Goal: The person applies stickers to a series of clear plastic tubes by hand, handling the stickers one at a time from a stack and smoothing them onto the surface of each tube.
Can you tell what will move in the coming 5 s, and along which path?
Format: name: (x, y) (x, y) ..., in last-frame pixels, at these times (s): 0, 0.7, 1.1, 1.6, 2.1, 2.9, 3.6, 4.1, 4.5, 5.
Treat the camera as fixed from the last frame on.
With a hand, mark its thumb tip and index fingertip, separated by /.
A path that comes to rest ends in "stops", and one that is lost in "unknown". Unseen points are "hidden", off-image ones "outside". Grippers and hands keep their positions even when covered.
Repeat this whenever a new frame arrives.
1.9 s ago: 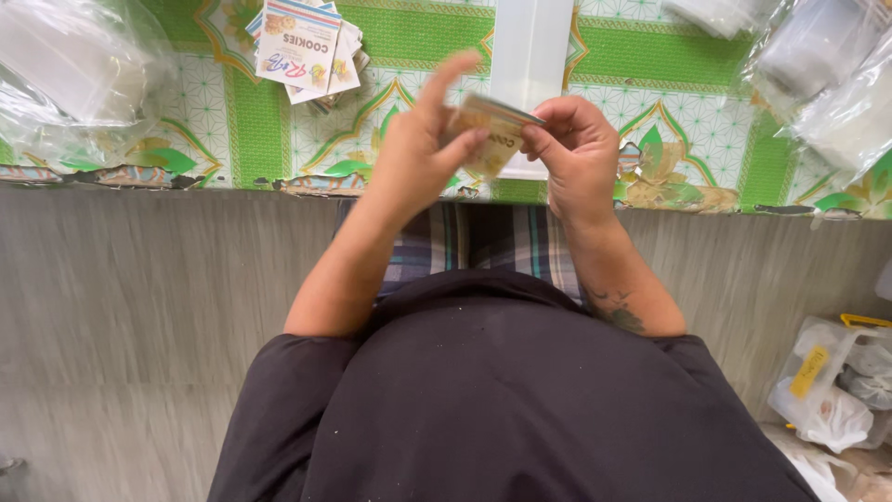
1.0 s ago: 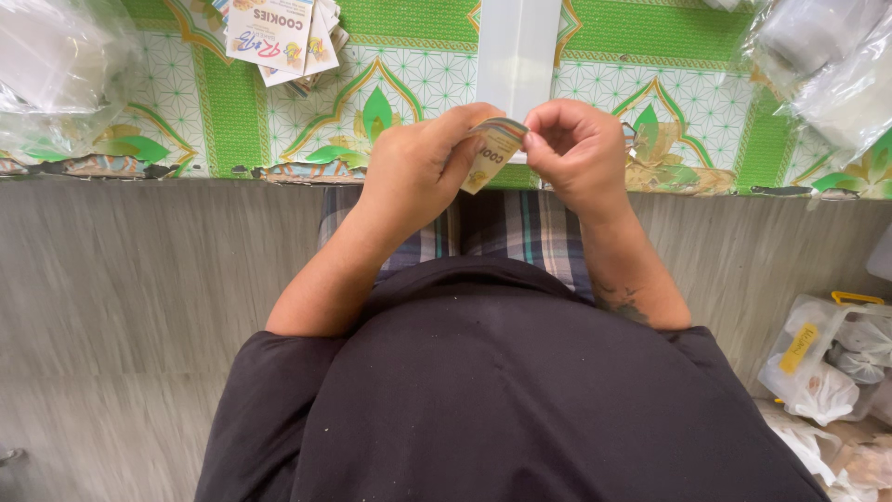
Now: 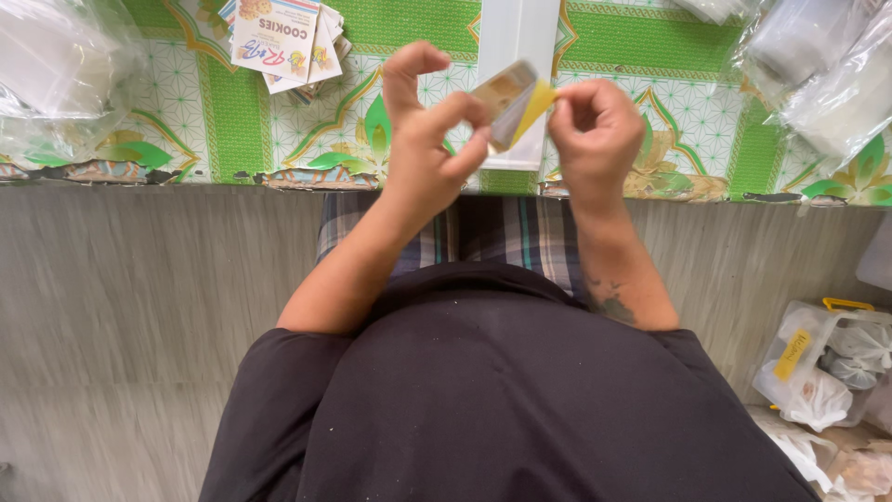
cookies label sticker: (502, 98) (521, 123) (594, 83) (573, 37) (531, 53) (505, 62) (510, 67) (506, 71) (506, 71) (511, 86)
clear plastic tube sleeve: (517, 49) (517, 49) (517, 49) (517, 49) (517, 49) (517, 49) (517, 49) (517, 49) (473, 53) (496, 67)
yellow sticker backing paper: (534, 110) (476, 116) hidden hidden hidden hidden hidden hidden hidden hidden
left hand: (488, 133)/(476, 130) (485, 119)/(489, 107) unknown
right hand: (556, 95)/(556, 93) (544, 137)/(541, 121) (637, 69)/(634, 68) (562, 73)/(658, 10) (551, 68)/(565, 79) (518, 83)/(542, 82) (541, 79)/(544, 37) (525, 125)/(533, 83) (505, 164)/(505, 139) (531, 139)/(535, 134)

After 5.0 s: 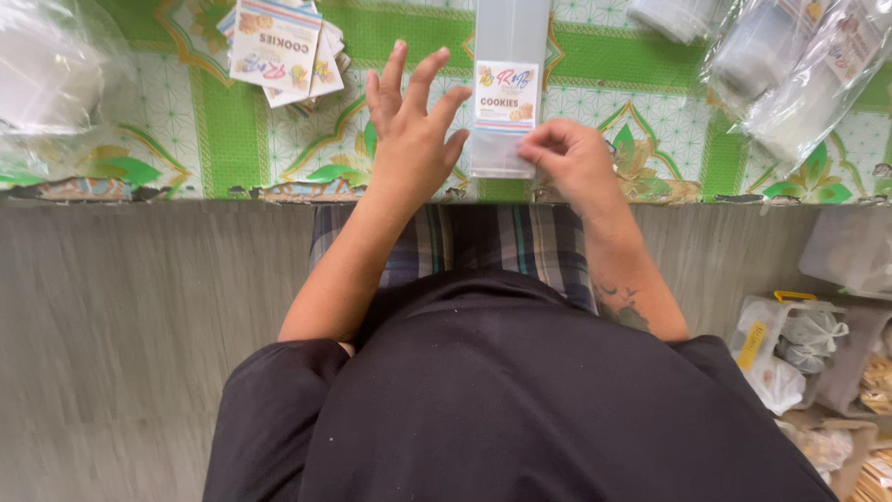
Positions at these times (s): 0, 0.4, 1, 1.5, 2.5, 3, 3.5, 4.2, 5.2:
cookies label sticker: (275, 46) (275, 46) (272, 33) (273, 34) (508, 115) (522, 136) (507, 143) (495, 133) (523, 88)
clear plastic tube sleeve: (507, 77) (585, 44) (672, 7) (695, 19) hidden hidden hidden hidden hidden
left hand: (462, 133)/(463, 95) (366, 88)/(356, 52) (288, 67)/(283, 48) (290, 60)/outside (498, 122)/(490, 88) (504, 133)/(509, 107) (500, 138)/(500, 104) (485, 133)/(479, 76) (499, 100)/(487, 100)

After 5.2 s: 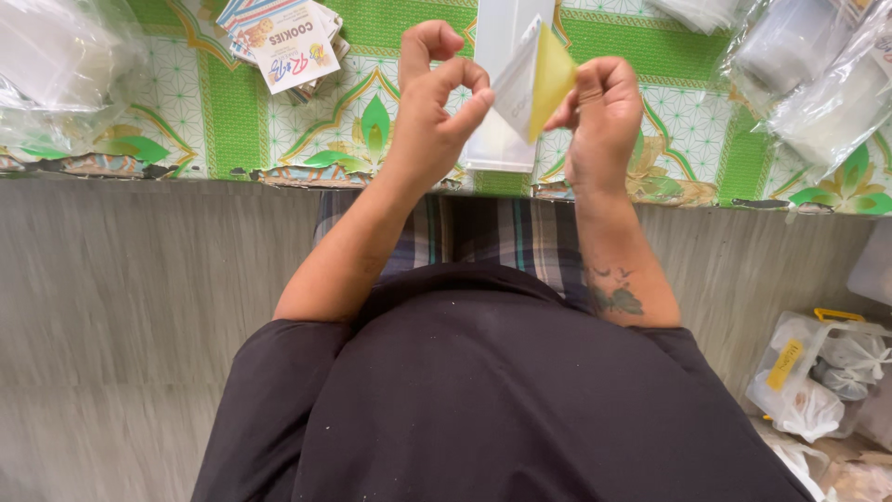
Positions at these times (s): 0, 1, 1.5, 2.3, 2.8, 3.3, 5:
cookies label sticker: (516, 84) (575, 70) (573, 17) (506, 60) (504, 65) (504, 69) hidden
yellow sticker backing paper: (552, 78) outside hidden hidden hidden hidden outside
left hand: (497, 95)/(483, 96) (463, 4)/outside (524, 45)/(507, 36) (482, 81)/(466, 82) (486, 88)/(466, 75) (473, 83)/(476, 40) (449, 114)/(445, 66)
right hand: (585, 66)/(579, 68) (595, 61)/(637, 51) (543, 88)/(602, 33) (520, 79)/(541, 91) (514, 89)/(538, 99) (531, 82)/(532, 68) unknown

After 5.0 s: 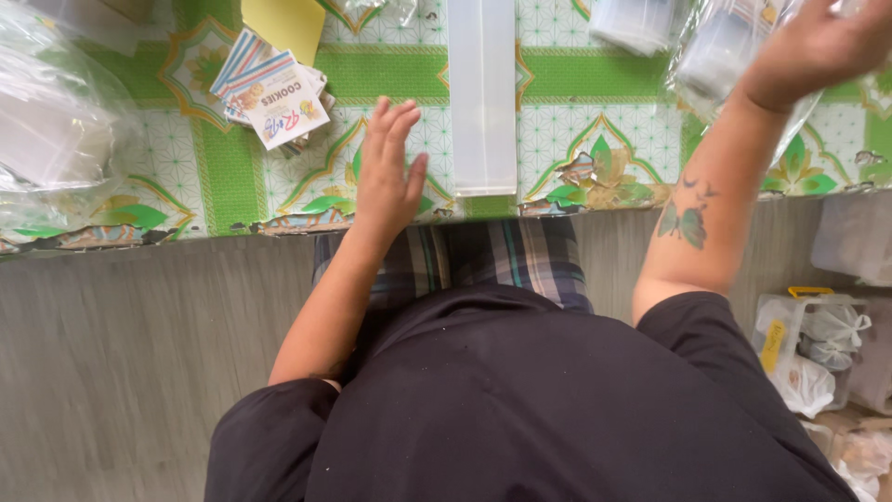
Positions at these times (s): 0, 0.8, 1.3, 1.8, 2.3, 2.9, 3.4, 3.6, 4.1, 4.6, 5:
cookies label sticker: (279, 100) (270, 100) (408, 100) (502, 143) (502, 144) (498, 165) (494, 170) (496, 174) stops
left hand: (421, 151)/(413, 109) (296, 127)/(283, 104) (417, 142)/(410, 144) unknown

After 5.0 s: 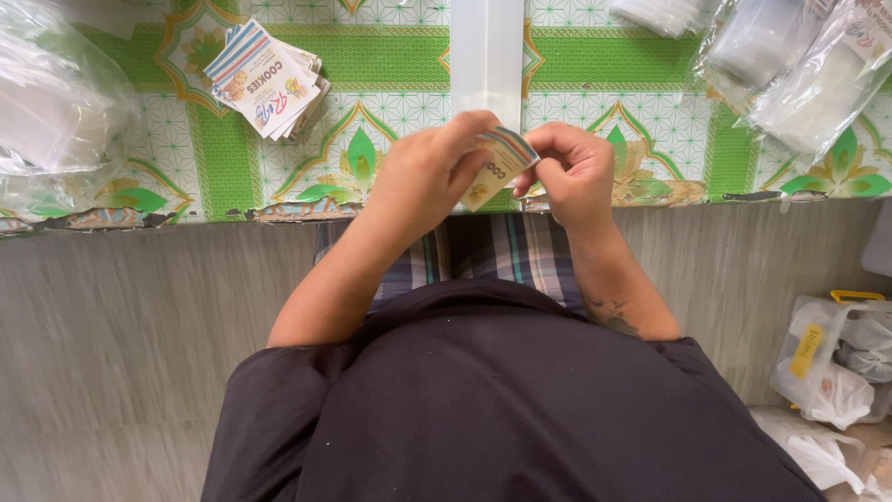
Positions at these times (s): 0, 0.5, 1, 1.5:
cookies label sticker: (498, 166) (485, 155) (517, 119) (480, 90)
left hand: (487, 152)/(487, 118) (478, 143)/(470, 102) (510, 140)/(499, 135) (481, 132)/(472, 125)
right hand: (537, 158)/(520, 150) (533, 147)/(531, 141) (524, 144)/(522, 142) (488, 147)/(515, 134)

